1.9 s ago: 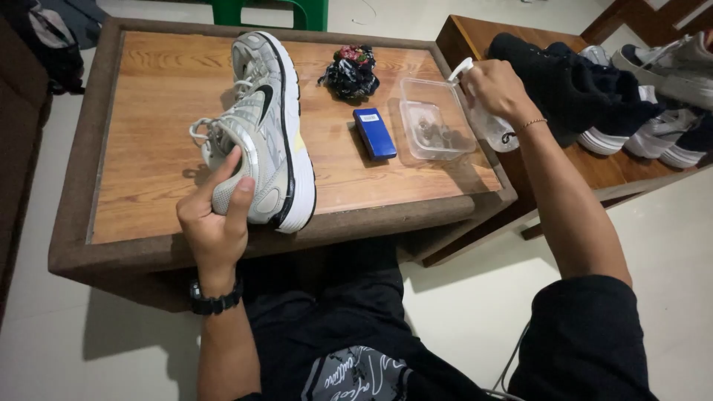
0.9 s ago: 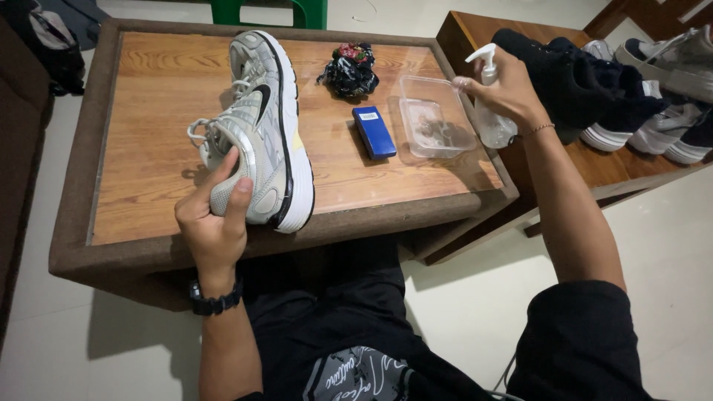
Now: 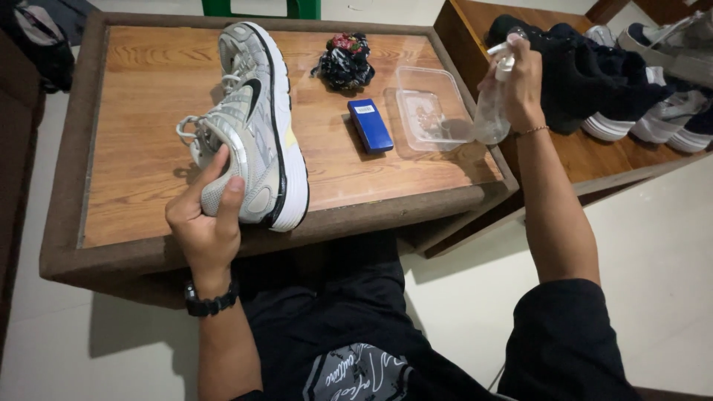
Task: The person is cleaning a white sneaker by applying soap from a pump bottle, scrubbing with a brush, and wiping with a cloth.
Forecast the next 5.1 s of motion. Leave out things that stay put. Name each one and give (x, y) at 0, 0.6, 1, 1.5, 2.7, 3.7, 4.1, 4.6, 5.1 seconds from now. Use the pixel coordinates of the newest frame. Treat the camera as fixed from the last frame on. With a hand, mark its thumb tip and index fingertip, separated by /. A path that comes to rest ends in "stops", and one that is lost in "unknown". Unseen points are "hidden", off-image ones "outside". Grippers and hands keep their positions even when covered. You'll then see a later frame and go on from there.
clear plastic container: (433, 108) (433, 108) (433, 108) (433, 108) (433, 108) (433, 108) (422, 108) (411, 112) (411, 112)
right hand: (517, 38)/(490, 69) (517, 36)/(492, 64) (527, 45)/(494, 66) (547, 48)/(517, 61) (486, 73)/(504, 56) (463, 133)/(446, 113) (478, 123)/(457, 106) (468, 108)/(464, 87) (346, 36)/(357, 19)

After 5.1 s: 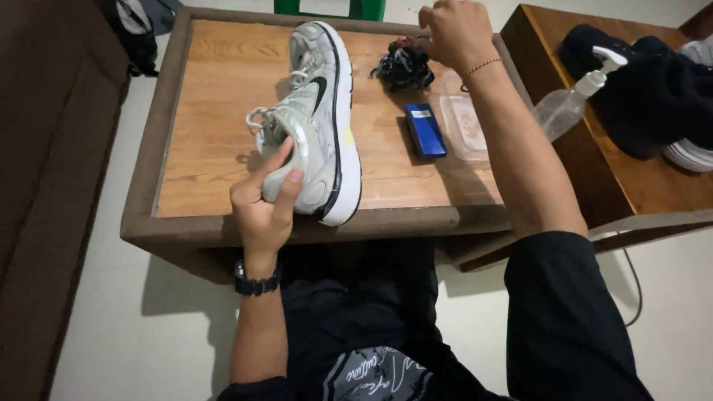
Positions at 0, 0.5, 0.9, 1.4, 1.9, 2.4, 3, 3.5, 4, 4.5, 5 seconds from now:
blue shoe brush: (424, 130) (424, 130) (424, 130) (424, 130) (424, 130) (424, 130) (401, 115) (476, 108) (470, 110) (496, 78) (344, 130)
right hand: (413, 40)/(428, 23) (449, 19)/(437, 16) (436, 59)/(431, 29) (450, 15)/(444, 12) (421, 51)/(416, 43) (415, 41)/(410, 30) (401, 134)/(395, 101) (474, 124)/(465, 86) (467, 123)/(459, 90) (502, 81)/(492, 42) (361, 146)/(326, 148)

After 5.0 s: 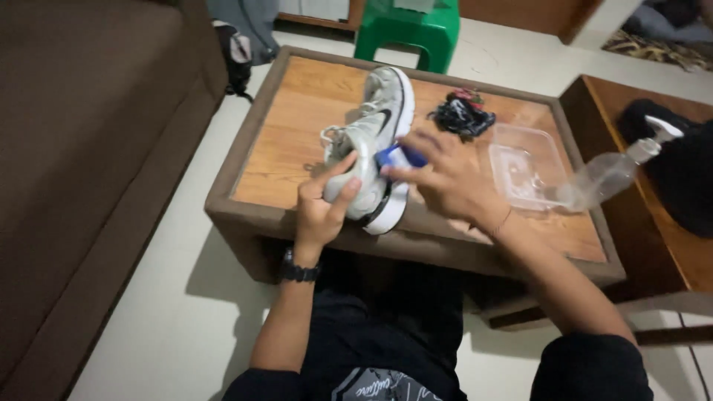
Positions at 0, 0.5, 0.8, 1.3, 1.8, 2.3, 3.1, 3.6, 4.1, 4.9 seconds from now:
blue shoe brush: (401, 159) (402, 189) (412, 171) (420, 178) (434, 166) (433, 171) (434, 164) (429, 162) (434, 162) (423, 181)
right hand: (414, 175)/(384, 171) (407, 225)/(376, 192) (409, 194)/(380, 171) (410, 201)/(385, 193) (407, 195)/(384, 171) (395, 194)/(393, 169) (409, 213)/(389, 167) (407, 210)/(385, 167) (405, 215)/(386, 170) (419, 247)/(390, 204)

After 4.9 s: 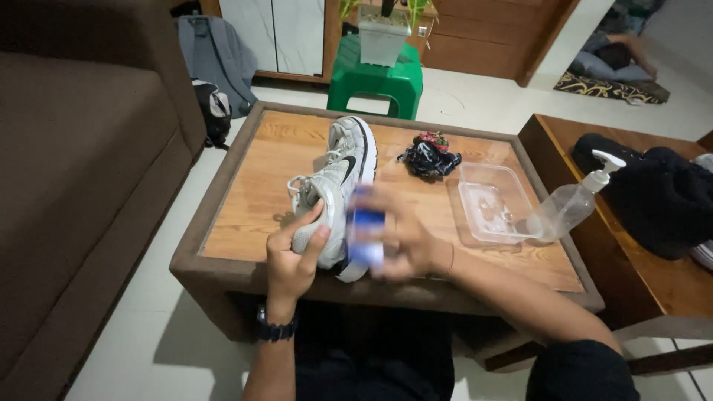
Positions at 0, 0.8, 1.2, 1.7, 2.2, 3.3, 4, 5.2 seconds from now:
white and grey sneaker: (338, 195) (338, 192) (339, 193) (342, 194) (343, 192) (338, 191) (341, 191) (353, 194)
blue shoe brush: (365, 226) (367, 227) (369, 206) (372, 205) (373, 205) (367, 227) (371, 216) (568, 156)
right hand: (384, 287)/(353, 246) (376, 282)/(346, 241) (373, 245)/(350, 200) (378, 245)/(353, 203) (374, 249)/(352, 208) (379, 281)/(346, 243) (382, 266)/(351, 227) (590, 164)/(567, 148)

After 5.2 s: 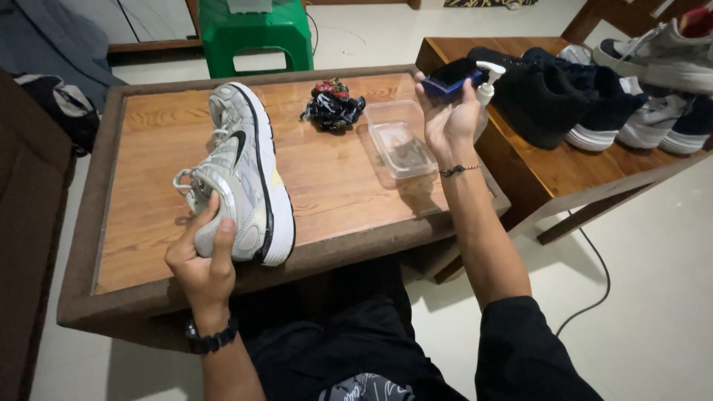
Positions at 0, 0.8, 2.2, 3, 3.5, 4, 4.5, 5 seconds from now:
white and grey sneaker: (243, 176) (245, 176) (239, 177) (227, 180) (221, 179) (237, 178) (228, 175) (206, 153)
blue shoe brush: (450, 78) (448, 84) (401, 148) (273, 206) (262, 203) (275, 210) (271, 189) (253, 160)
left hand: (229, 224)/(216, 200) (229, 224)/(216, 199) (233, 221)/(216, 198) (231, 225)/(213, 199) (221, 221)/(207, 195) (227, 222)/(200, 193) (219, 215)/(218, 241) (213, 200)/(205, 232)
right hand: (469, 82)/(448, 69) (465, 88)/(449, 74) (392, 153)/(396, 132) (298, 214)/(271, 222) (281, 240)/(253, 220) (301, 244)/(250, 219) (296, 222)/(246, 196) (279, 194)/(236, 175)

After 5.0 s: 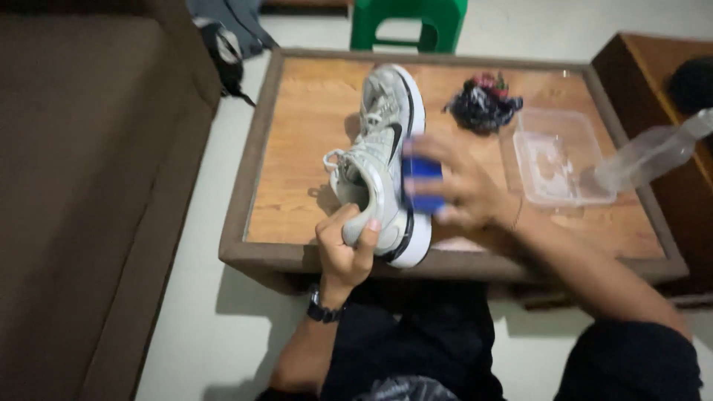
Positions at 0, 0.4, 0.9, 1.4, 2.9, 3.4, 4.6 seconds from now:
white and grey sneaker: (383, 165) (384, 159) (389, 170) (390, 174) (379, 174) (378, 183) (365, 176)
blue shoe brush: (422, 178) (414, 191) (417, 203) (421, 201) (418, 184) (426, 158) (497, 180)
crumpled black and red cloth bundle: (485, 104) (485, 104) (485, 104) (485, 104) (485, 104) (485, 104) (466, 113)
left hand: (381, 215)/(361, 240) (371, 219)/(360, 242) (365, 227)/(362, 233) (350, 227)/(348, 235) (356, 229)/(350, 244) (359, 231)/(353, 246) (352, 230)/(344, 243)
right hand: (440, 221)/(401, 189) (437, 236)/(398, 212) (448, 254)/(414, 227) (453, 249)/(429, 234) (409, 222)/(403, 204) (412, 199)/(405, 178) (490, 137)/(458, 104)

